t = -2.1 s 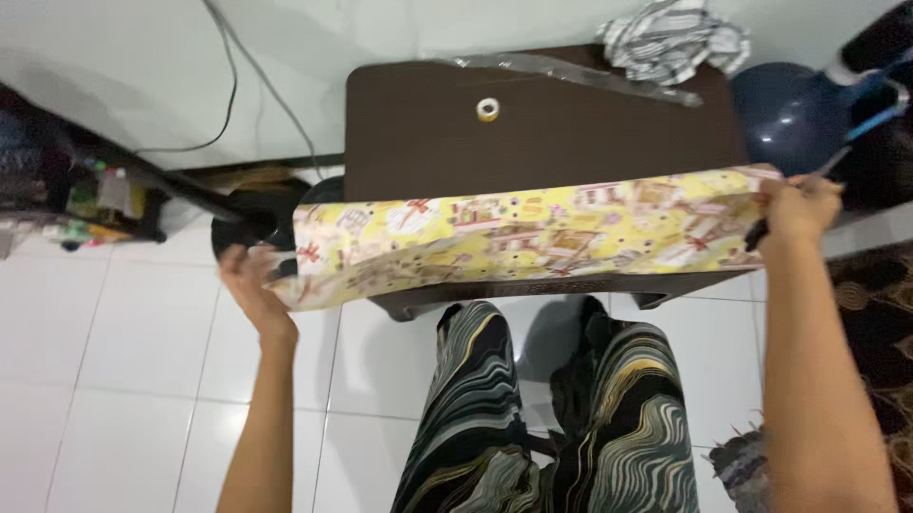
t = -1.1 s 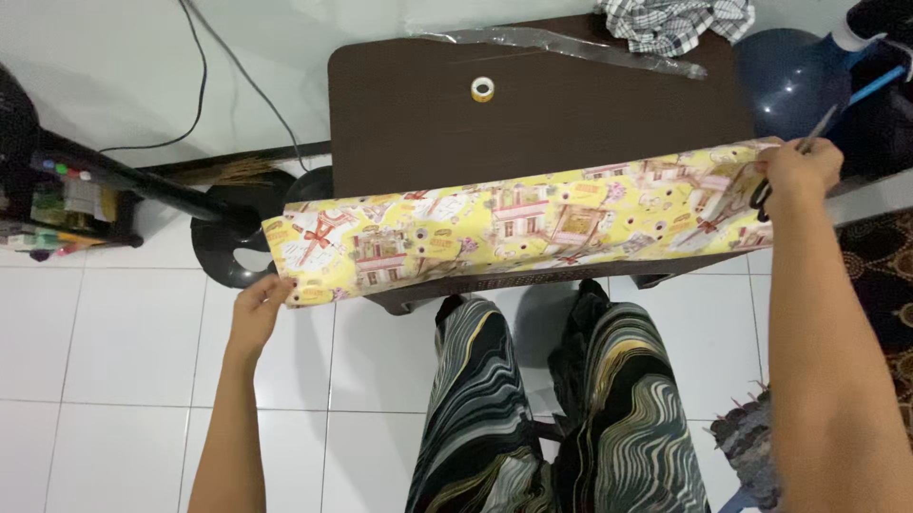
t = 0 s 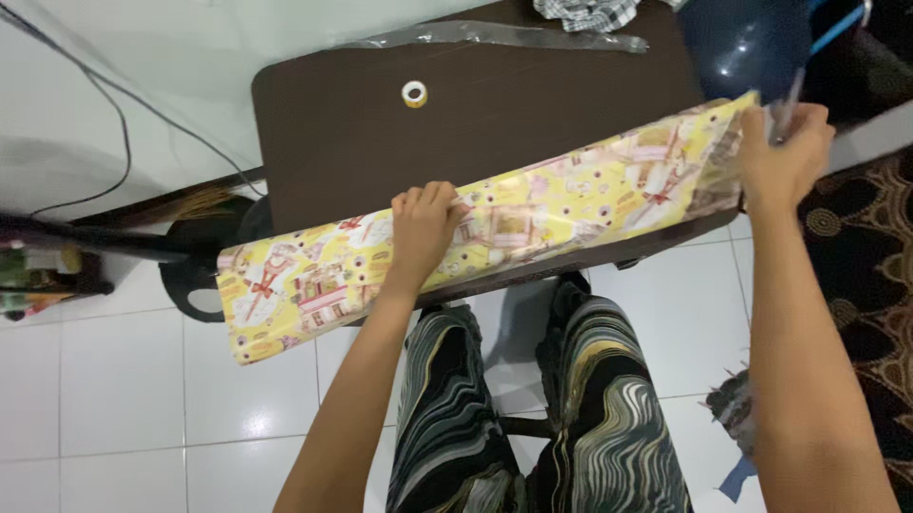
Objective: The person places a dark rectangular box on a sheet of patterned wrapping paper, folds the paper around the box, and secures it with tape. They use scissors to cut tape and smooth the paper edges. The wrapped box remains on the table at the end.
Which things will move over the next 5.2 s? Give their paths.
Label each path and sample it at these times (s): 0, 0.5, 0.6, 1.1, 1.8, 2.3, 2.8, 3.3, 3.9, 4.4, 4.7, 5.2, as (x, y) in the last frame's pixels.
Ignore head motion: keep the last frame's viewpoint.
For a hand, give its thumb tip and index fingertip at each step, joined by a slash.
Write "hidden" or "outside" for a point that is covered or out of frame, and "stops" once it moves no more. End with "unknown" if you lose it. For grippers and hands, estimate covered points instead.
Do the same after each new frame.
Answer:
yellow patterned wrapping paper: (496, 228) (503, 232) (503, 230) (500, 229) (503, 221) (501, 224) (494, 229) (500, 232) (483, 236) (475, 236) (475, 232) (485, 230)
black-handled scissors: (779, 131) (779, 229) (782, 218) (772, 180) (560, 141) (567, 104) (548, 129) stops
left hand: (469, 209)/(454, 201) (474, 211)/(458, 203) (473, 210)/(457, 203) (464, 204)/(449, 206) (459, 199)/(446, 194) (457, 198)/(444, 192) (456, 196)/(445, 191) (453, 193)/(446, 189) (207, 271)/(211, 281) (237, 281)/(237, 271) (236, 275)/(246, 277) (220, 264)/(229, 291)
right hand: (751, 125)/(775, 120) (766, 160)/(758, 174) (769, 155)/(764, 169) (750, 156)/(758, 159) (550, 131)/(568, 109) (552, 99)/(581, 61) (491, 215)/(492, 167) (460, 209)/(465, 167) (454, 211)/(458, 174) (445, 211)/(450, 176) stops

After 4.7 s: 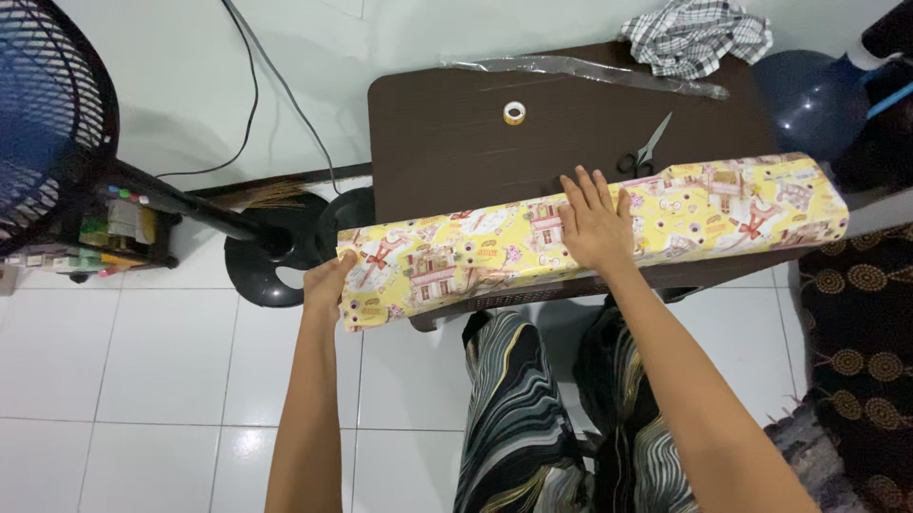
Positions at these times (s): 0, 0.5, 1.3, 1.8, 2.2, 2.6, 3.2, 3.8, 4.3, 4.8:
yellow patterned wrapping paper: (588, 232) (595, 233) (601, 231) (608, 236) (613, 237) (589, 240) (593, 238) (594, 234) (596, 234) (591, 239)
left hand: (353, 256)/(357, 260) (337, 245)/(337, 271) (572, 252)/(563, 206) (567, 241)/(564, 202) (568, 240)/(567, 203) (480, 231)/(468, 197) (340, 266)/(339, 261) (345, 260)/(348, 271) (350, 261)/(341, 273) (563, 274)/(567, 231)
right hand: (565, 207)/(566, 178) (567, 205)/(567, 177) (566, 207)/(569, 175) (646, 213)/(645, 176) (575, 223)/(585, 179) (568, 221)/(568, 186) (575, 221)/(574, 189) stops

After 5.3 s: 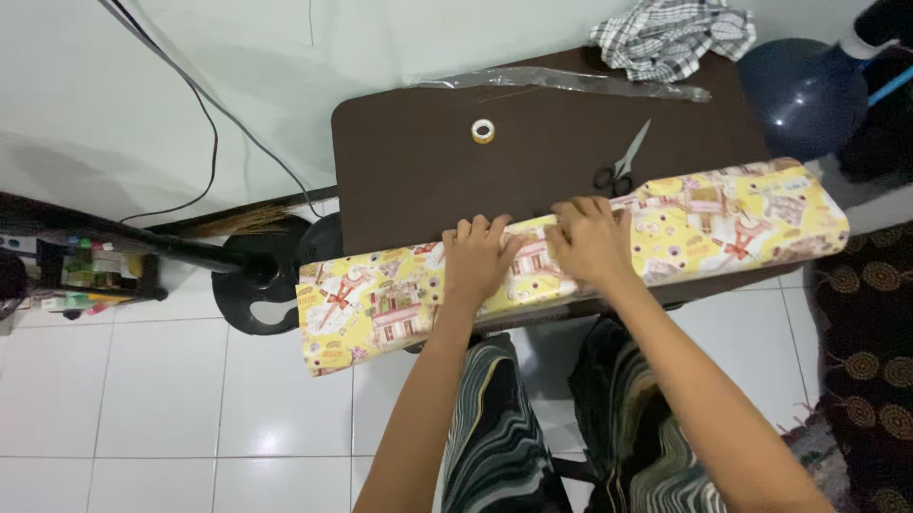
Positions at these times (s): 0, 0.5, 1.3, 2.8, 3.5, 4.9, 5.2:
yellow patterned wrapping paper: (571, 256) (576, 266) (584, 262) (561, 289) stops
black-handled scissors: (623, 165) (623, 165) (623, 165) (596, 151) (699, 182) hidden hidden
small yellow tape roll: (482, 131) (482, 131) (533, 166) (481, 205) (488, 180) hidden hidden
left hand: (522, 241)/(508, 219) (508, 219)/(496, 226) (520, 224)/(502, 197) (477, 208)/(472, 211) (488, 188)/(480, 186) unknown
right hand: (550, 227)/(556, 202) (507, 147)/(506, 121) (543, 167)/(538, 171) (590, 168)/(634, 135) (688, 208)/(673, 185) unknown

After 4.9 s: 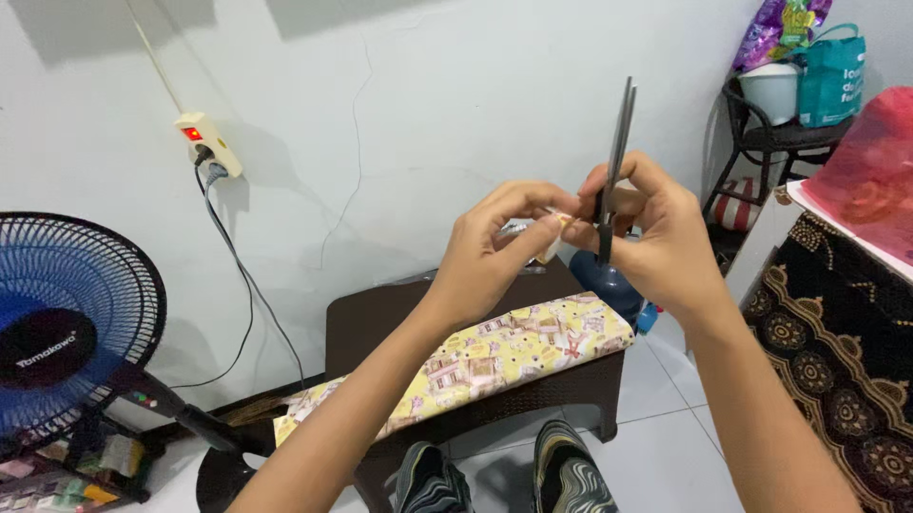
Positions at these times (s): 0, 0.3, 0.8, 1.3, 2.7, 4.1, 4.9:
yellow patterned wrapping paper: (478, 363) (478, 363) (478, 363) (478, 363) (478, 363) (478, 363) (476, 388)
black-handled scissors: (611, 188) (586, 196) (593, 177) (599, 253) (570, 274) (499, 273) (499, 273)
small yellow tape roll: (552, 237) (540, 248) (535, 224) (519, 231) (491, 270) (407, 311) (414, 313)
left hand: (554, 220)/(563, 205) (541, 220)/(551, 220) (522, 222)/(529, 201) (518, 243)/(514, 210) (488, 282)/(493, 229) (425, 323)/(418, 288) (366, 470)/(373, 412)
right hand: (566, 230)/(591, 195) (555, 239)/(573, 205) (556, 234)/(566, 196) (598, 306)/(605, 263) (583, 318)/(590, 276) (500, 307)/(500, 296) (639, 359)/(643, 359)

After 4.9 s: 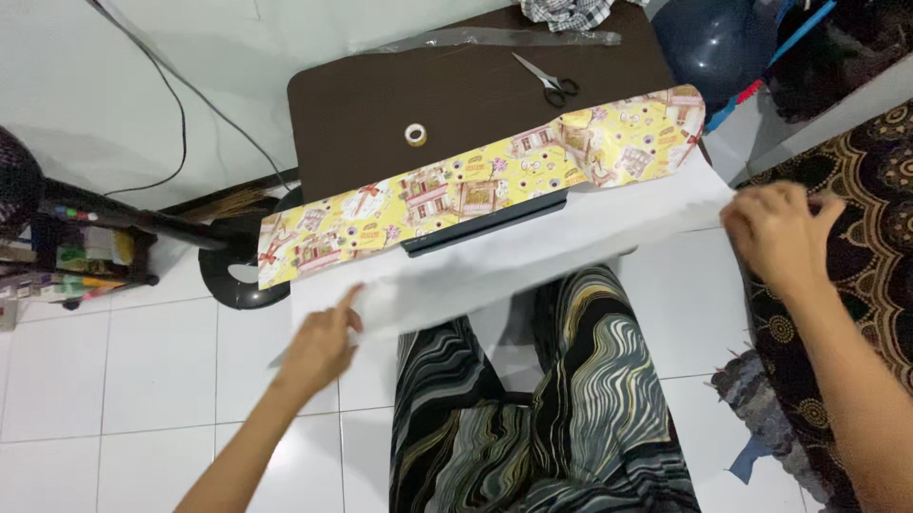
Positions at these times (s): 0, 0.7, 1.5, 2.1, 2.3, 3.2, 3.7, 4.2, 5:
yellow patterned wrapping paper: (492, 235) (494, 203) (508, 207) (520, 202) (516, 194) (506, 183) stops
left hand: (354, 347)/(357, 283) (261, 237)/(236, 203) (283, 203)/(248, 180) (486, 187)/(447, 138) (482, 179)/(444, 131) (469, 179)/(433, 124) (473, 178)/(435, 118) (472, 172)/(424, 116) (472, 170)/(428, 118)
right hand: (733, 222)/(739, 224) (711, 98)/(710, 96) (689, 105)/(689, 97) (685, 98)/(688, 87) (595, 115)/(598, 96) (438, 126)/(436, 125) (447, 122)/(448, 125) (476, 137)/(480, 131) (480, 146)/(483, 141)

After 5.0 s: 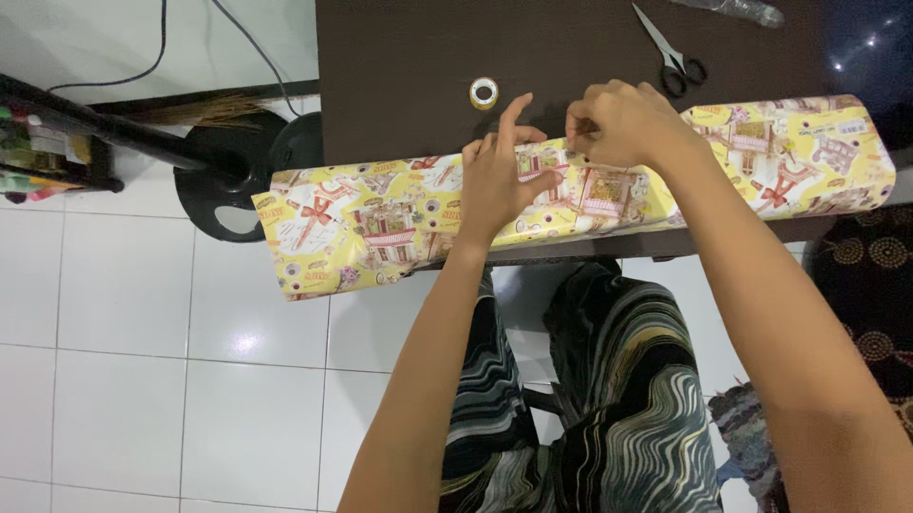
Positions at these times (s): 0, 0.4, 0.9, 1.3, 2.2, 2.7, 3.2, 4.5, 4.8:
yellow patterned wrapping paper: (573, 191) (575, 192) (576, 191) (576, 191) (584, 189) (583, 204) (591, 197) (570, 224) (558, 222)
left hand: (566, 181)/(530, 101) (567, 181)/(532, 101) (568, 182)/(531, 102) (567, 181)/(531, 102) (567, 181)/(542, 113) (564, 190)/(536, 126) (562, 189)/(537, 130) (304, 253)/(286, 246) (298, 272)/(290, 264)
right hand: (578, 149)/(583, 143) (576, 152)/(586, 143) (575, 157)/(585, 146) (576, 147)/(591, 118) (584, 146)/(597, 109) (664, 124)/(698, 68) (629, 152)/(661, 101) (555, 284)/(590, 231) (560, 281)/(582, 223)

